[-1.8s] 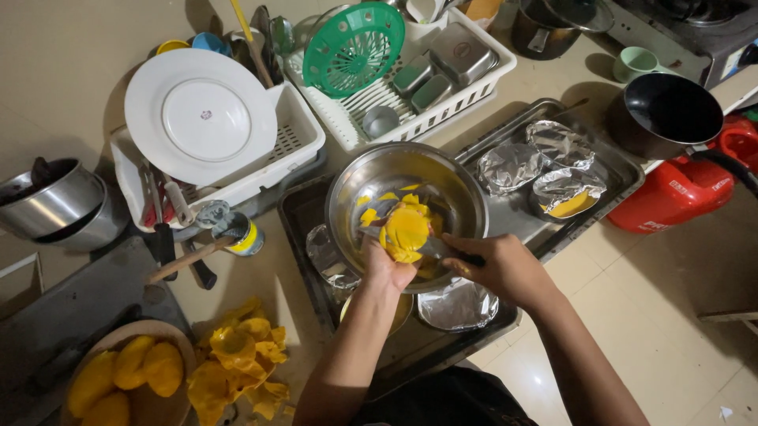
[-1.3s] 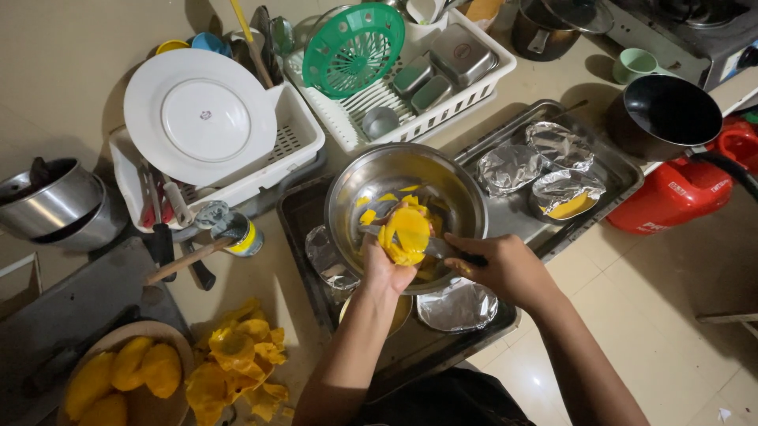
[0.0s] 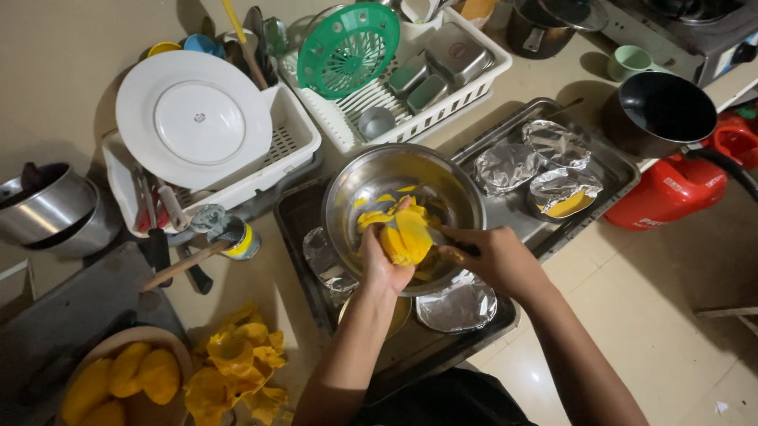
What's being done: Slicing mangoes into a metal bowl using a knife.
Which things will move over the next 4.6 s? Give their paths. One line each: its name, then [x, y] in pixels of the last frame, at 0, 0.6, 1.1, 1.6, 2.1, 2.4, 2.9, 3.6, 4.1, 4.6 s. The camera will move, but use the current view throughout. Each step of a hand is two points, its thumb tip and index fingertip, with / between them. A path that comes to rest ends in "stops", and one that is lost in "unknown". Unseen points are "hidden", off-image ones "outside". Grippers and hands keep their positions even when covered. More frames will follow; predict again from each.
peeled mango: [405, 238] [406, 240] [403, 242] [402, 241] [403, 244] [400, 243] [399, 245] [407, 255] [394, 253] [400, 253]
black-handled kitchen knife: [438, 235] [438, 229] [445, 210] [454, 213] [442, 215] [448, 222] [449, 223] [460, 237] [450, 234] [447, 226]
left hand: [382, 213]/[407, 200] [381, 218]/[412, 199] [382, 221]/[412, 206] [384, 218]/[410, 207] [388, 220]/[414, 212] [387, 220]/[409, 208] [385, 221]/[406, 211] [399, 230]/[422, 217] [393, 226]/[386, 219] [396, 229]/[394, 220]
right hand: [444, 255]/[443, 231] [439, 245]/[441, 223] [453, 234]/[447, 193] [461, 233]/[457, 194] [454, 240]/[446, 202] [457, 238]/[463, 203] [457, 235]/[449, 210] [451, 234]/[469, 193] [432, 229]/[461, 197] [431, 229]/[458, 196]

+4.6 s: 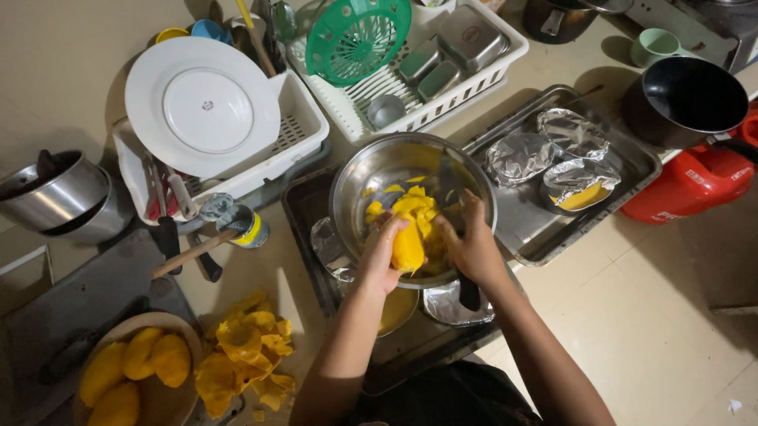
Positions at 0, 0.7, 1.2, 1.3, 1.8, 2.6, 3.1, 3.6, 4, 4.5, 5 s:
peeled mango: [406, 245] [420, 291] [407, 267] [400, 256] [390, 223] [400, 218] [401, 219] [403, 220] stops
black-handled kitchen knife: [455, 219] [449, 231] [481, 260] [487, 259] [486, 248] [440, 261] [438, 259] [437, 258] [437, 254] stops
left hand: [402, 221]/[401, 212] [419, 290]/[451, 235] [410, 262]/[427, 205] [404, 246]/[409, 199] [372, 203]/[395, 198] [381, 195]/[403, 185] [380, 195]/[406, 188] [384, 196]/[413, 195] [387, 198]/[412, 192] [387, 199]/[410, 195] [385, 200]/[406, 194]
right hand: [438, 221]/[468, 187] [447, 269]/[466, 190] [479, 295]/[472, 212] [495, 298]/[491, 212] [482, 275]/[494, 225] [467, 297]/[442, 262] [459, 283]/[440, 263] [457, 278]/[443, 265] [460, 276]/[441, 261] [457, 271]/[435, 254] [456, 272]/[438, 254]

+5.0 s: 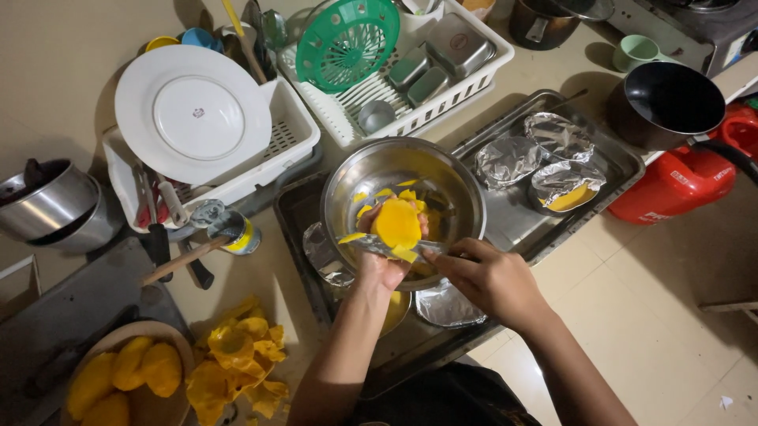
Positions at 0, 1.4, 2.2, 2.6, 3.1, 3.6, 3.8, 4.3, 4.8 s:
peeled mango: [398, 226] [401, 230] [402, 242] [391, 241] [370, 249] [376, 237] [386, 241] [406, 224] [395, 226]
black-handled kitchen knife: [426, 250] [430, 245] [439, 229] [437, 204] [453, 242] [461, 237] [448, 231] [440, 226] [425, 234]
left hand: [377, 204]/[397, 198] [381, 206]/[401, 198] [379, 212]/[405, 203] [375, 222]/[394, 211] [356, 228]/[374, 218] [354, 220]/[373, 210] [368, 215]/[380, 206] [375, 215]/[384, 196] [363, 215]/[382, 190]
right hand: [447, 273]/[429, 255] [445, 264]/[438, 251] [454, 251]/[444, 234] [454, 240]/[443, 197] [460, 262]/[474, 243] [448, 263]/[463, 254] [402, 271]/[435, 254] [417, 236]/[422, 226] [420, 231]/[411, 225]

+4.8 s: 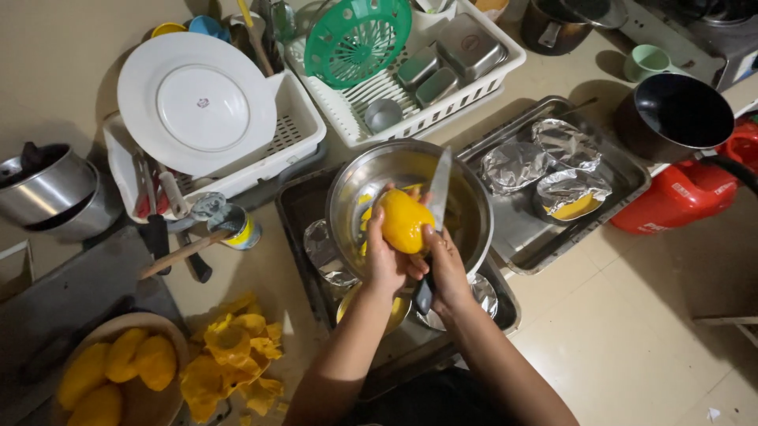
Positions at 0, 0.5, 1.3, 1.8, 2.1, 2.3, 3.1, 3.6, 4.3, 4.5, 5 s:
black-handled kitchen knife: [434, 231] [458, 213] [454, 233] [456, 233] [439, 255] [435, 256] [436, 249] [440, 243] [438, 238] stops
left hand: [373, 209]/[392, 184] [368, 207]/[382, 188] [393, 231]/[390, 187] [379, 212]/[388, 194] [369, 204]/[387, 191] [375, 202]/[394, 192] [377, 204]/[399, 196] [378, 207]/[399, 195] stops
right hand: [428, 227]/[419, 221] [436, 238]/[445, 234] [467, 270]/[465, 234] [468, 265]/[465, 230] [455, 284]/[447, 263] [455, 287]/[443, 264] [457, 279]/[437, 253] [462, 274]/[442, 248] [458, 267]/[443, 242] [453, 266]/[437, 241] [458, 261]/[446, 237]

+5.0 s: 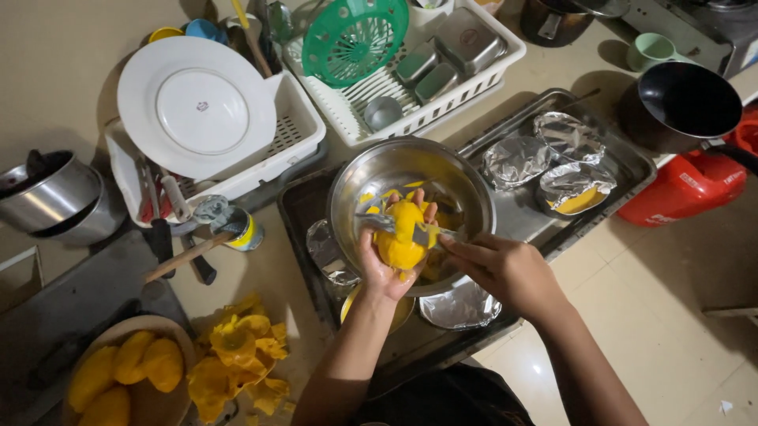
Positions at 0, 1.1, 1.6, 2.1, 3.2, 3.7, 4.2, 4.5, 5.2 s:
peeled mango: [402, 237] [403, 239] [404, 239] [420, 261] [396, 226] [402, 226] stops
black-handled kitchen knife: [439, 237] [443, 228] [443, 222] [465, 224] [446, 264] [432, 263] [435, 259] [436, 255] [437, 253]
left hand: [372, 217]/[397, 195] [378, 215]/[398, 193] [379, 215]/[418, 196] [403, 246]/[423, 225] [371, 207]/[393, 199] [375, 206]/[395, 195] [375, 209]/[393, 196] [377, 209]/[395, 198] [376, 207]/[399, 194]
right hand: [456, 264]/[443, 240] [454, 257]/[445, 234] [456, 252]/[447, 226] [468, 246]/[486, 198] [465, 293]/[456, 272] [453, 291]/[446, 271] [458, 287]/[448, 265] [457, 284]/[450, 263] [457, 279]/[451, 260]

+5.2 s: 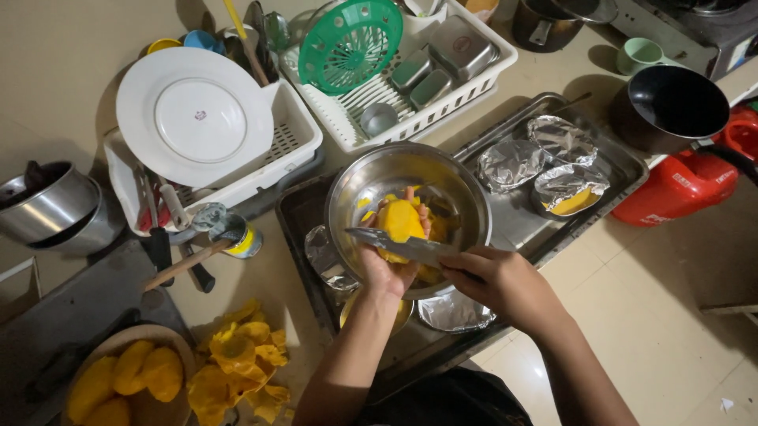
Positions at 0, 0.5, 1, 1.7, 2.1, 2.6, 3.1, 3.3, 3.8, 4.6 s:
peeled mango: [400, 230] [404, 234] [402, 237] [401, 241] [399, 242] [391, 244] [382, 242] [376, 238] [392, 233] [357, 207]
black-handled kitchen knife: [431, 253] [432, 251] [431, 249] [431, 241] [442, 223] [492, 256] [571, 286] [573, 268] [439, 268] [482, 303]
left hand: [370, 210]/[392, 196] [374, 215]/[394, 204] [367, 218]/[414, 196] [373, 222]/[396, 205] [371, 222]/[398, 198] [368, 226]/[387, 211] [359, 229]/[378, 213] [352, 228]/[366, 212] [360, 222]/[382, 201] [330, 198]/[342, 180]
right hand: [451, 278]/[445, 260] [450, 276]/[443, 257] [448, 275]/[442, 256] [452, 268]/[446, 246] [455, 254]/[453, 232] [514, 266]/[504, 257] [596, 299]/[586, 292] [594, 281]/[585, 272] [453, 302]/[446, 259] [472, 327]/[490, 296]

